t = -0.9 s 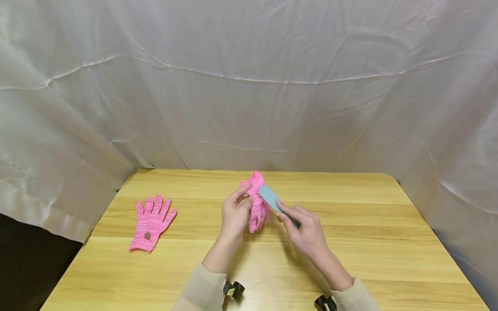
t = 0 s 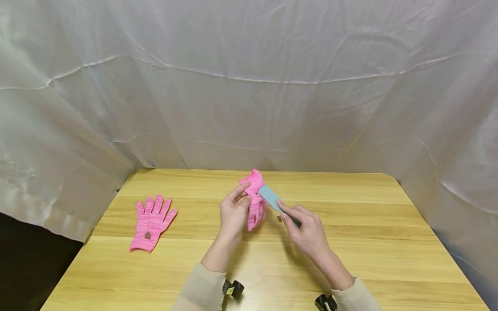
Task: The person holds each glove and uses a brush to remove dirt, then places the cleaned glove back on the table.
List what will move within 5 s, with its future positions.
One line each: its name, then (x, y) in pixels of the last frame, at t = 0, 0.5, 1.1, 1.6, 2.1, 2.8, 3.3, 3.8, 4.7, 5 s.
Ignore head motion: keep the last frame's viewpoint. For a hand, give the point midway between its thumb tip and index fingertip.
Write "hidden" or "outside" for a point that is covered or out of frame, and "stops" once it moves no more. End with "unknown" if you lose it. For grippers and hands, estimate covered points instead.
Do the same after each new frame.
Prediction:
pink knit glove: (254, 199) (255, 198) (255, 198) (252, 194) (249, 189) (260, 199) (258, 199) stops
left hand: (252, 191) (251, 191) (251, 191) (246, 188) (242, 186) (257, 191) (254, 191) (253, 191) stops

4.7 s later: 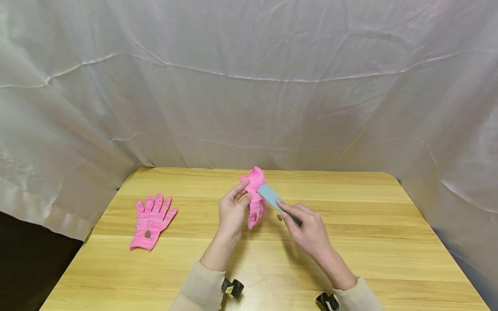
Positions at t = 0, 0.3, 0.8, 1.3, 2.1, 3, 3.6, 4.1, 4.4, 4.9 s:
pink knit glove: (255, 196) (255, 196) (255, 196) (255, 196) (254, 195) (254, 195) (251, 192) (259, 195) (257, 194) (240, 183)
light blue brush: (278, 204) (278, 204) (277, 204) (277, 204) (278, 204) (278, 204) (282, 201) (279, 203) (280, 203) (291, 197)
left hand: (251, 189) (251, 189) (251, 188) (250, 188) (249, 188) (249, 187) (244, 185) (253, 188) (251, 187) (233, 180)
right hand: (281, 209) (281, 210) (281, 210) (281, 210) (281, 209) (281, 209) (284, 206) (282, 207) (283, 207) (293, 201)

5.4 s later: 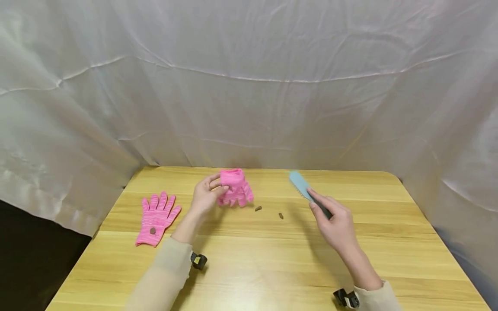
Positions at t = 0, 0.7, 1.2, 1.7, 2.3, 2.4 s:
pink knit glove: (235, 187) (232, 202) (229, 216) stops
light blue brush: (308, 194) (298, 208) (300, 215) (305, 215) (310, 214) (312, 214)
left hand: (225, 180) (225, 201) (222, 223) (224, 225) (212, 214) (201, 210)
right hand: (311, 197) (300, 212) (303, 218) (307, 217) (311, 215) (314, 215)

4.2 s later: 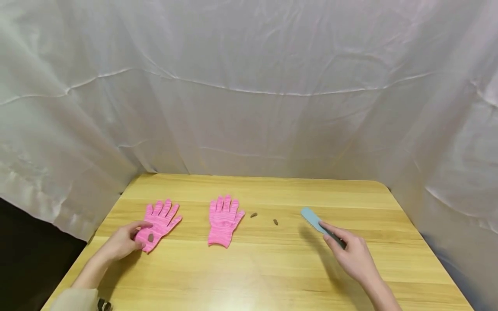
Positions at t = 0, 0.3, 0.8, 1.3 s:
pink knit glove: (157, 226) (159, 228) (159, 221) (168, 206)
light blue brush: (321, 227) (320, 228) (314, 220) (307, 211)
left hand: (150, 235) (153, 236) (153, 224) (163, 207)
right hand: (323, 229) (321, 229) (315, 220) (309, 212)

